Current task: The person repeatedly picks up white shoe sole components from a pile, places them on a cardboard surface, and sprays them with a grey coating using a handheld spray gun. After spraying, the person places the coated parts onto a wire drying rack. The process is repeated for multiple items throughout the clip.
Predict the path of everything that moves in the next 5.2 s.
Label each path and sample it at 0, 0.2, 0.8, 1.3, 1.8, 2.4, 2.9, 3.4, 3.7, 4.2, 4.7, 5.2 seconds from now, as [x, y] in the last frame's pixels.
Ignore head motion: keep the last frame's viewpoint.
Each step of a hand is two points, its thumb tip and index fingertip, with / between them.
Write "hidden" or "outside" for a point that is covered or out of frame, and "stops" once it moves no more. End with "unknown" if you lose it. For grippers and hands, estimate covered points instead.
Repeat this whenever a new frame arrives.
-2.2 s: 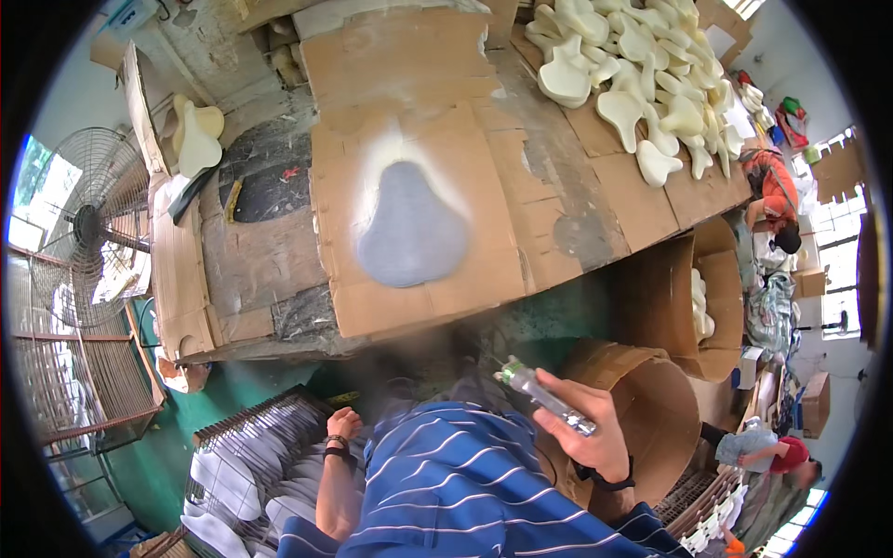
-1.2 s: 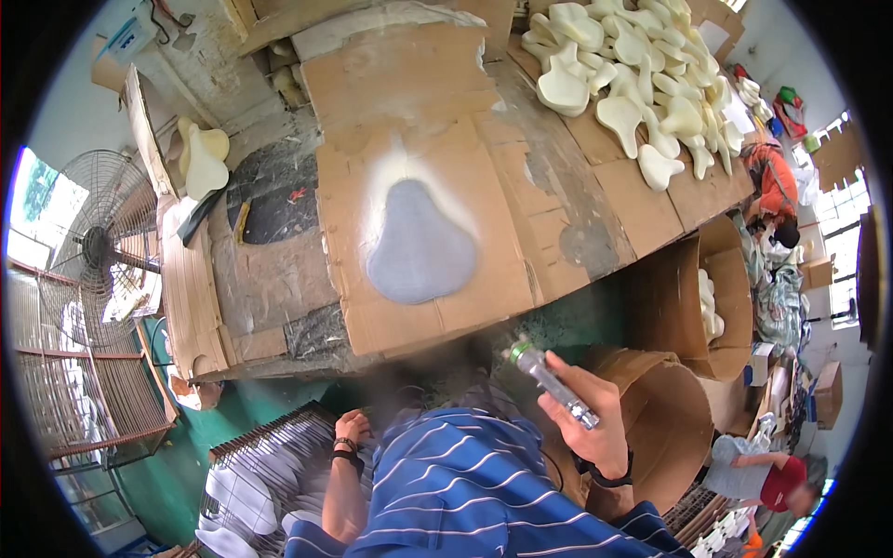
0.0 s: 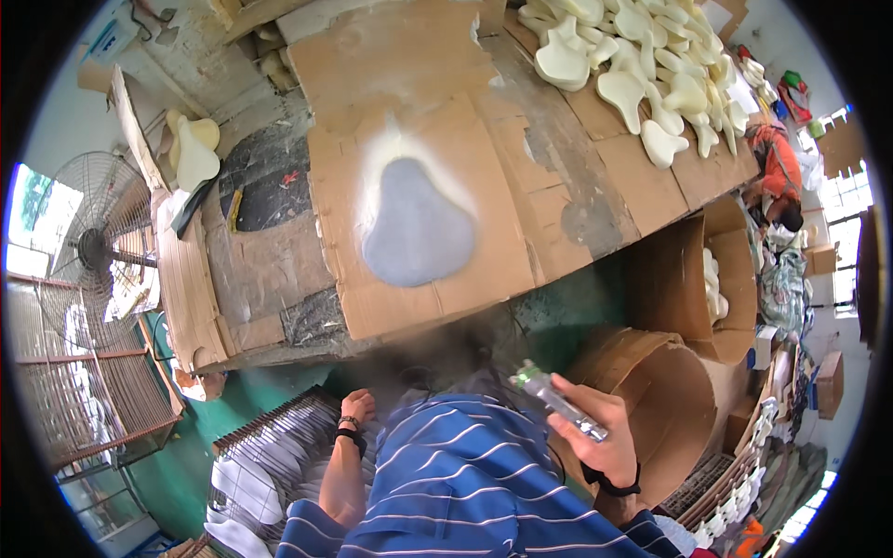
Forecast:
metal spray gun: [557, 400] [562, 393] [606, 391] [602, 354] [604, 328] [592, 323] [586, 325] [586, 325] [582, 326] [576, 325] [579, 322] [521, 297]
grey saddle-shaped cover: [416, 229] [416, 229] [416, 229] [416, 229] [416, 229] [416, 229] [416, 229] [416, 229] [416, 229] [407, 229] [417, 218] [346, 339]
left hand: [368, 395]/[367, 389] [364, 375]/[365, 371] [379, 280]/[368, 271] [376, 272]/[355, 273] [403, 304]/[413, 287] [408, 292]/[414, 266] [403, 299]/[396, 265] [385, 303]/[362, 276] [383, 287]/[365, 269] [381, 273]/[360, 264] [377, 239]/[375, 231] [342, 407]/[334, 382]
right hand: [553, 418]/[557, 377] [556, 411]/[563, 371] [595, 410]/[607, 373] [597, 373]/[601, 332] [602, 344]/[602, 304] [593, 340]/[590, 302] [587, 342]/[584, 306] [587, 341]/[584, 307] [585, 341]/[582, 307] [580, 340]/[576, 309] [581, 337]/[577, 305] [523, 310]/[513, 291]

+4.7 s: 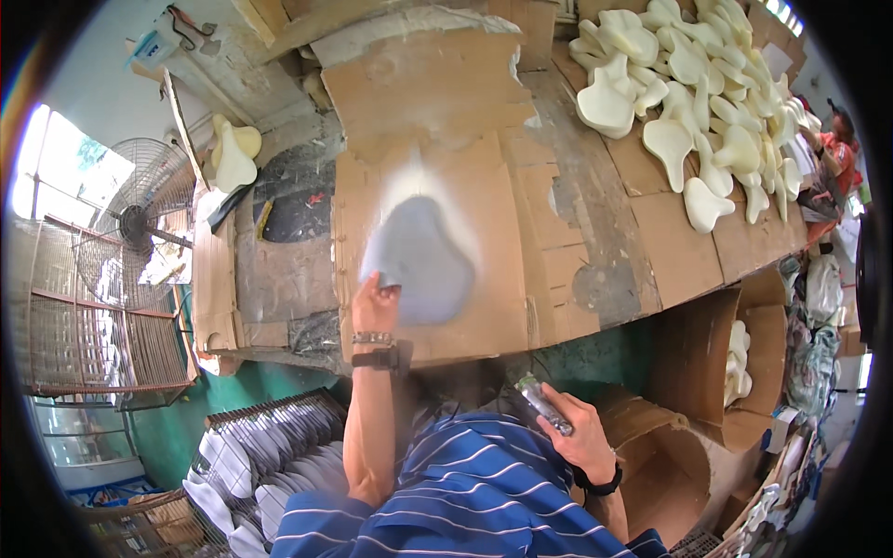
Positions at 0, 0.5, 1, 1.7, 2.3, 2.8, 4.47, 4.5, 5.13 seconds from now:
metal spray gun: [543, 405] [506, 358] [501, 334] [392, 417] [400, 412] [428, 424] [527, 395] [526, 397] [478, 477]
grey saddle-shaped cover: [416, 262] [310, 369] [293, 508] outside outside outside hidden hidden hidden
left hand: [374, 277]/[376, 268] [296, 425]/[296, 402] [292, 539]/[276, 522] outside outside outside [385, 372]/[395, 339] [386, 372]/[395, 340] [378, 372]/[368, 347]
right hand: [542, 420]/[546, 387] [506, 372]/[500, 351] [500, 347]/[497, 329] [410, 426]/[402, 415] [416, 420]/[408, 412] [437, 435]/[425, 423] [525, 409]/[534, 382] [524, 412]/[533, 385] [471, 488]/[483, 457]

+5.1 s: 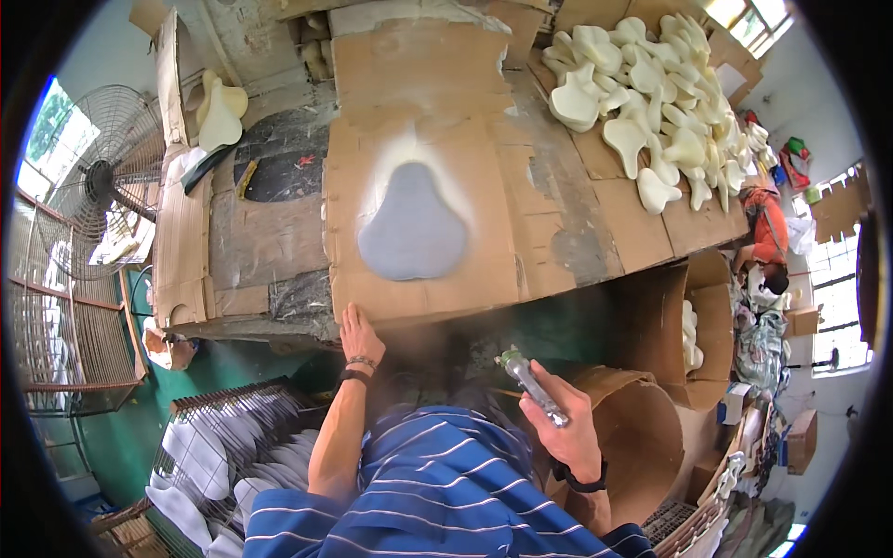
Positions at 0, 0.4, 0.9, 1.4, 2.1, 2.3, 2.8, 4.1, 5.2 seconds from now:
metal spray gun: [532, 386] [536, 397] [538, 386] [518, 362] [552, 372] [517, 387] [508, 367] [536, 391] [495, 297]
left hand: [369, 336]/[359, 308] [350, 367]/[350, 352] [353, 424]/[352, 417] [349, 397]/[346, 388] [350, 409]/[347, 401] [350, 400]/[347, 393] [351, 408]/[349, 400] [348, 347]/[349, 343] [379, 244]/[371, 245]
right hand: [526, 400]/[534, 365] [530, 414]/[536, 370] [535, 401]/[541, 355] [511, 380]/[519, 334] [544, 390]/[554, 350] [512, 405]/[515, 361] [505, 385]/[509, 337] [531, 408]/[540, 366] [503, 306]/[503, 298]

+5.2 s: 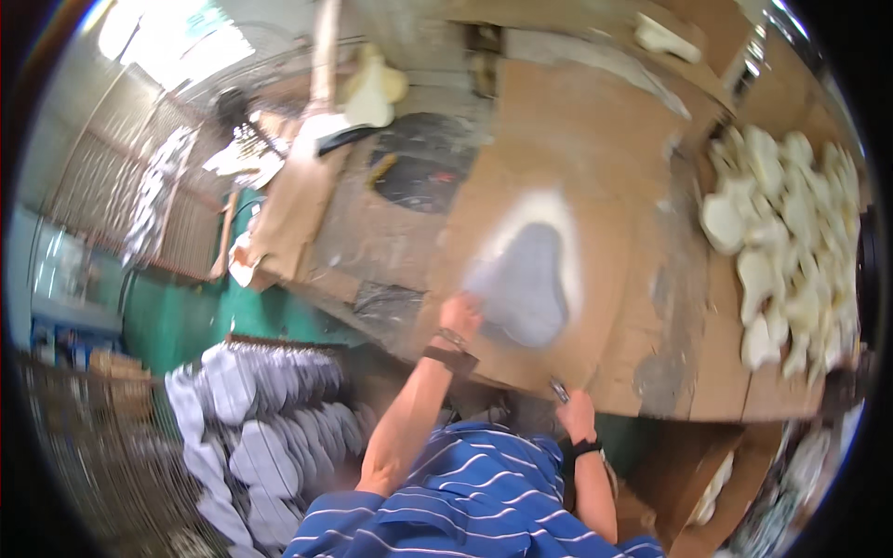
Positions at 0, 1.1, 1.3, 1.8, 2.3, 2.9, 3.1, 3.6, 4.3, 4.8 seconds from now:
metal spray gun: [560, 392] [470, 358] [465, 358] [454, 359] [481, 366] [538, 406] [544, 444] [511, 508] [524, 500] [531, 505]
grey saddle-shaped cover: [519, 286] [211, 506] outside outside outside hidden hidden hidden hidden hidden
left hand: [478, 297]/[470, 294] [217, 531]/[205, 523] outside outside [295, 508]/[287, 512] [374, 411]/[374, 397] [391, 375]/[399, 367] [476, 351]/[483, 328] [477, 337]/[479, 316] [421, 342]/[423, 332]
right hand: [561, 404]/[566, 396] [477, 370]/[478, 360] [474, 368]/[475, 358] [470, 368]/[472, 359] [484, 377]/[485, 370] [531, 421]/[542, 395] [532, 456]/[552, 429] [497, 514]/[528, 493] [510, 507]/[544, 482] [513, 512]/[546, 485]

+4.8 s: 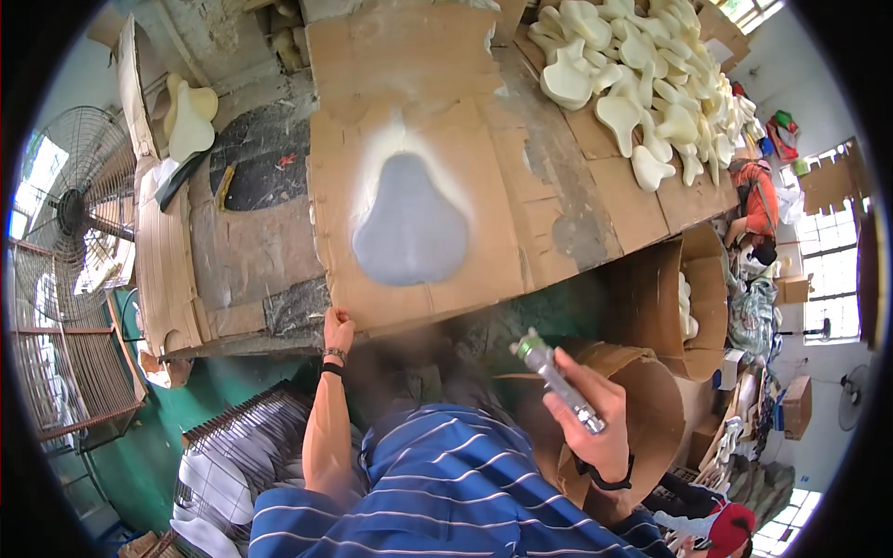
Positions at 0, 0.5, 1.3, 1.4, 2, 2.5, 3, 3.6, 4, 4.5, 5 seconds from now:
metal spray gun: [560, 381] [578, 382] [560, 372] [555, 371] [570, 392] [519, 406] [558, 402] [558, 411] [574, 401] [587, 399] [579, 381]
left hand: [348, 323]/[343, 313] [349, 323]/[344, 311] [347, 321]/[343, 310] [344, 323]/[341, 311] [345, 322]/[343, 309] [343, 322]/[341, 310] [344, 322]/[344, 310] [344, 321]/[343, 309] [343, 321]/[342, 309] [362, 297]/[356, 287] [372, 266]/[365, 258]
right hand: [549, 400]/[559, 354] [564, 404]/[575, 362] [547, 387]/[564, 344] [542, 386]/[560, 341] [563, 405]/[574, 365] [522, 421]/[524, 376] [554, 414]/[559, 369] [555, 428]/[560, 385] [563, 417]/[575, 375] [576, 419]/[585, 384] [571, 397]/[580, 357]

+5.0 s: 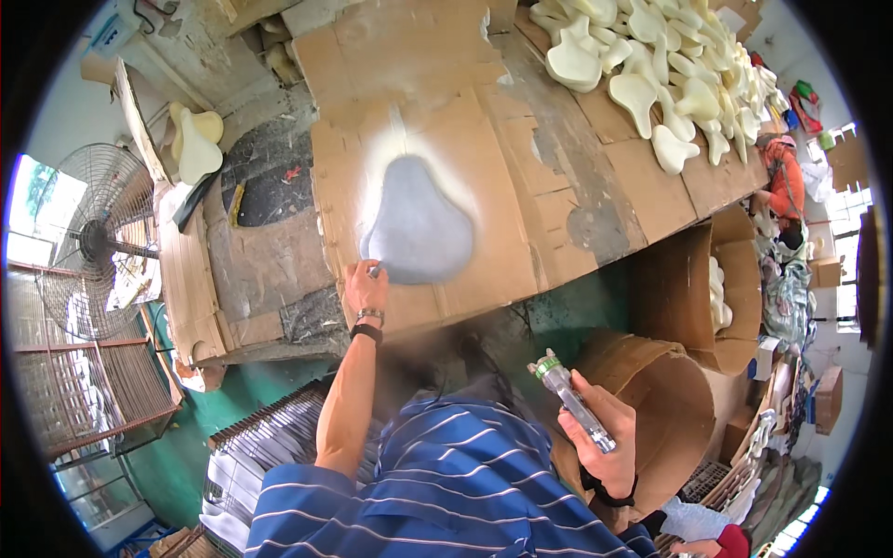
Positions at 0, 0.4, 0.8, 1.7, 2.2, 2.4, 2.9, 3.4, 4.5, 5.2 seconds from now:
metal spray gun: [572, 400] [560, 394] [552, 389] [476, 334] [380, 375] [363, 400] [354, 395] [358, 402] [387, 411] [550, 396]
grey saddle-shaped cover: [417, 226] [417, 226] [417, 226] [254, 359] outside [312, 555] outside outside outside hidden
left hand: [381, 273]/[373, 265] [376, 276]/[377, 277] [386, 282]/[383, 277] [242, 408]/[226, 372] outside [341, 557]/[339, 557] outside outside/[387, 555] [342, 530]/[333, 529] [374, 417]/[373, 424]
right hand: [564, 417]/[574, 375] [553, 410]/[560, 367] [545, 407]/[550, 362] [474, 354]/[475, 341] [392, 392]/[390, 380] [376, 416]/[373, 406] [366, 408]/[363, 398] [371, 414]/[364, 405] [388, 426]/[371, 411] [537, 414]/[550, 373]

